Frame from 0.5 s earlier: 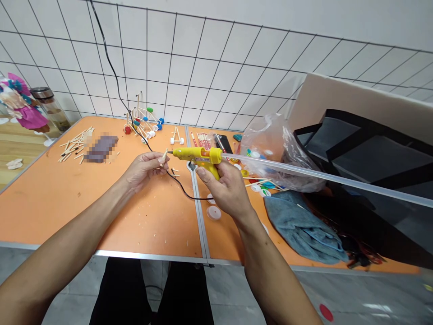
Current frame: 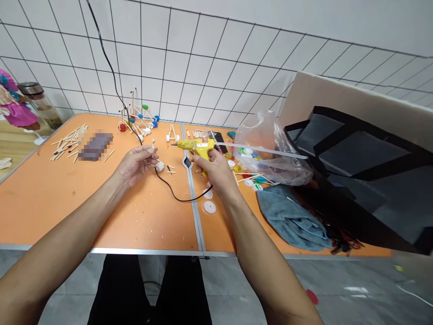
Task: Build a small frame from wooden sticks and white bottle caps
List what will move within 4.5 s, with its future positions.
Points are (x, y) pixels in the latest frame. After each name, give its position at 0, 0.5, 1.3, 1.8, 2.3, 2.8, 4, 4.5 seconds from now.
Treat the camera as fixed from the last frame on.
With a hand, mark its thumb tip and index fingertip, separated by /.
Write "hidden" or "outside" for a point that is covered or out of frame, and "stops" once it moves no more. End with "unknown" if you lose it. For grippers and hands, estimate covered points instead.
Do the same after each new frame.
yellow hot glue gun: (198, 147) (195, 155) (187, 159) (191, 161) (197, 163) (197, 163) hidden hidden
small wooden stick frame: (154, 149) (155, 151) (153, 151) (152, 154) (156, 158) (157, 160) (167, 153) (167, 155)
left hand: (156, 151)/(154, 150) (156, 149)/(152, 150) (158, 149)/(155, 149) (163, 155)/(156, 155) (169, 163)/(159, 164) (170, 164)/(163, 162) (164, 148)/(156, 149) (163, 151)/(157, 150)
right hand: (190, 154)/(194, 155) (189, 158)/(190, 169) (185, 158)/(188, 168) (165, 159)/(169, 162) (161, 163)/(170, 161) (160, 165)/(170, 162) (168, 156)/(174, 154) (168, 156)/(174, 157)

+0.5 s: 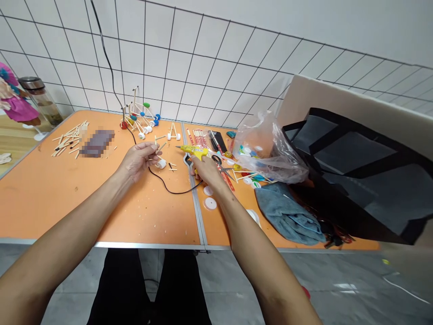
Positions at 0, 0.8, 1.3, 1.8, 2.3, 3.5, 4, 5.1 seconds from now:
yellow hot glue gun: (196, 153) (188, 158) (193, 158) (200, 160) (200, 160) hidden hidden hidden
small wooden stick frame: (158, 148) (156, 149) (156, 151) (160, 155) (161, 157) (170, 150) stops
left hand: (159, 146)/(155, 147) (161, 146)/(157, 146) (167, 152)/(160, 152) (173, 160)/(163, 161) (174, 161)/(166, 159) (168, 145)/(159, 146) (167, 148)/(160, 148) (164, 142)/(157, 147)
right hand: (191, 156)/(191, 167) (186, 156)/(189, 166) (169, 156)/(172, 159) (165, 160)/(173, 158) (165, 161)/(173, 159) (172, 153)/(177, 152) (172, 153)/(177, 155) (172, 152)/(175, 156)

